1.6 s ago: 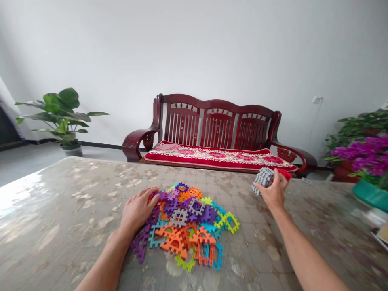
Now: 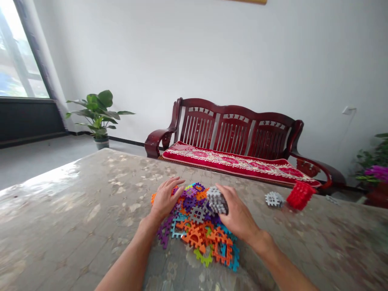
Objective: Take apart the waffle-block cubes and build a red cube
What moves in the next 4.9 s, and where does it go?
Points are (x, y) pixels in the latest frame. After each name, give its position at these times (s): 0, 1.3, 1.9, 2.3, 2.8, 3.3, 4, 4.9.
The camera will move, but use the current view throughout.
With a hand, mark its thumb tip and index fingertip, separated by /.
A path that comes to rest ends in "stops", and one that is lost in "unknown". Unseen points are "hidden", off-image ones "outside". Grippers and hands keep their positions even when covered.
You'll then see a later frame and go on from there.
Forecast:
tall stack of gray waffle blocks: (216, 200) (201, 202) (205, 205) (205, 205) (205, 205) (205, 205) (205, 205) hidden
short stack of gray waffle blocks: (274, 199) (274, 199) (274, 199) (274, 199) (273, 196) (267, 201) (251, 209) (204, 192)
left hand: (183, 188)/(185, 182) (173, 194)/(178, 183) (173, 183)/(172, 189) (169, 184)/(168, 179) (166, 185)/(167, 181) (165, 186)/(167, 181) (164, 186)/(167, 182) (185, 190)/(188, 189)
right hand: (225, 212)/(216, 185) (209, 193)/(204, 194) (217, 196)/(213, 190) (263, 195)/(276, 186) (267, 196)/(275, 189) (266, 204)/(267, 193) (251, 213)/(250, 200) (204, 196)/(203, 186)

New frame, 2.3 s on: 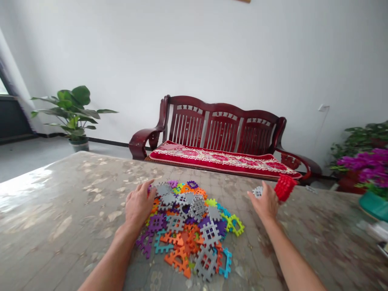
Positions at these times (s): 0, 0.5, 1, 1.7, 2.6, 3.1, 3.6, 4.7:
short stack of gray waffle blocks: (258, 192) (259, 191) (254, 196) (238, 206) (187, 194) (196, 202) (187, 218) hidden
left hand: (154, 187)/(153, 181) (151, 188)/(153, 183) (150, 189)/(153, 184) (149, 189)/(153, 184) (170, 192)/(175, 191) (185, 208)/(191, 197) (162, 196)/(167, 194) (186, 209)/(188, 203)
right hand: (250, 191)/(262, 181) (254, 191)/(261, 184) (253, 199)/(254, 189) (239, 209)/(238, 196) (191, 197)/(190, 187) (205, 193)/(202, 192) (194, 225)/(191, 205) (221, 211)/(214, 203)

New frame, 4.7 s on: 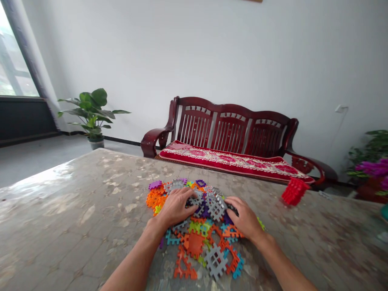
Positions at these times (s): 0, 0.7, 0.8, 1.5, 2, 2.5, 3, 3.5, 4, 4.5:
pile of multicolored waffle blocks: (199, 226) (198, 223) (198, 223) (198, 223) (198, 223) (198, 223) (198, 223) (197, 225) (193, 221) (194, 217)
tall stack of red waffle blocks: (294, 192) (296, 188) (295, 188) (292, 190) (275, 191) (194, 201) (198, 205) (205, 205) stops
left hand: (195, 206)/(197, 200) (160, 180)/(164, 181) (159, 180)/(161, 179) (161, 183)/(159, 180) (163, 183)/(164, 179) (183, 189)/(187, 182) (191, 217)/(196, 197) (187, 194)/(191, 182) (203, 185)/(199, 182) (224, 186)/(222, 177)
right hand: (229, 210)/(222, 202) (286, 186)/(306, 175) (285, 186)/(305, 175) (289, 189)/(297, 178) (268, 195)/(276, 180) (205, 205)/(196, 182) (210, 205)/(203, 197) (241, 206)/(234, 197) (287, 199)/(300, 190) (282, 197)/(291, 189)

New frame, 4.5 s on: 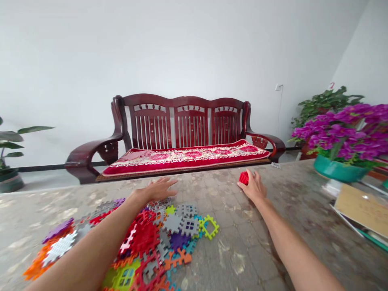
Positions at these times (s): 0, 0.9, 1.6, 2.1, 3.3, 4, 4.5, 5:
pile of multicolored waffle blocks: (136, 242) (136, 242) (143, 255) (138, 253) (148, 247) (149, 242) (149, 245) (146, 248)
short stack of red waffle blocks: (244, 179) (182, 203) (135, 230) (135, 224) hidden hidden hidden hidden
left hand: (176, 192)/(177, 181) (139, 201)/(147, 195) (100, 228)/(116, 223) (68, 232)/(85, 217) (69, 248)/(74, 231) (70, 244)/(79, 229) (73, 244)/(81, 227) (74, 245)/(81, 228)
right hand: (240, 181)/(247, 170) (179, 212)/(176, 189) (148, 225)/(142, 209) (158, 211)/(156, 194) (209, 209)/(210, 212) (206, 209)/(207, 211) (200, 214)/(199, 213) (185, 223)/(187, 208)

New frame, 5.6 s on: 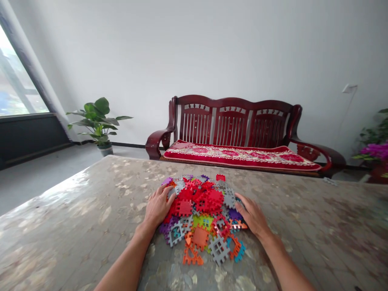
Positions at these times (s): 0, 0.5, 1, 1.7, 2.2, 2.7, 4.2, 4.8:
pile of multicolored waffle blocks: (201, 217) (203, 219) (205, 221) (207, 218) (205, 215) (201, 214) (207, 228) (205, 227)
left hand: (173, 193)/(173, 187) (189, 200)/(184, 185) (195, 199)/(195, 182) (201, 187)/(207, 176) (196, 177)/(193, 181) (184, 190)/(186, 174) (209, 211)/(215, 202) (205, 266)/(214, 221)
right hand: (237, 203)/(235, 194) (226, 213)/(227, 192) (224, 206)/(220, 191) (222, 192)/(217, 181) (223, 172)/(221, 170) (209, 177)/(212, 175) (223, 192)/(217, 185) (239, 250)/(236, 204)

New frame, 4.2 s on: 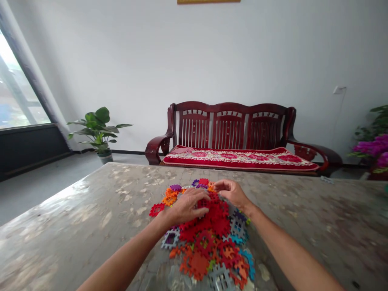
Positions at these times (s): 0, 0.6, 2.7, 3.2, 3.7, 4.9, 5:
left hand: (207, 212)/(213, 203) (204, 268)/(212, 222) (174, 202)/(166, 189) (185, 205)/(177, 186) (192, 207)/(187, 186) (207, 286)/(219, 232) (209, 270)/(219, 226)
right hand: (220, 193)/(214, 187) (238, 250)/(233, 205) unknown

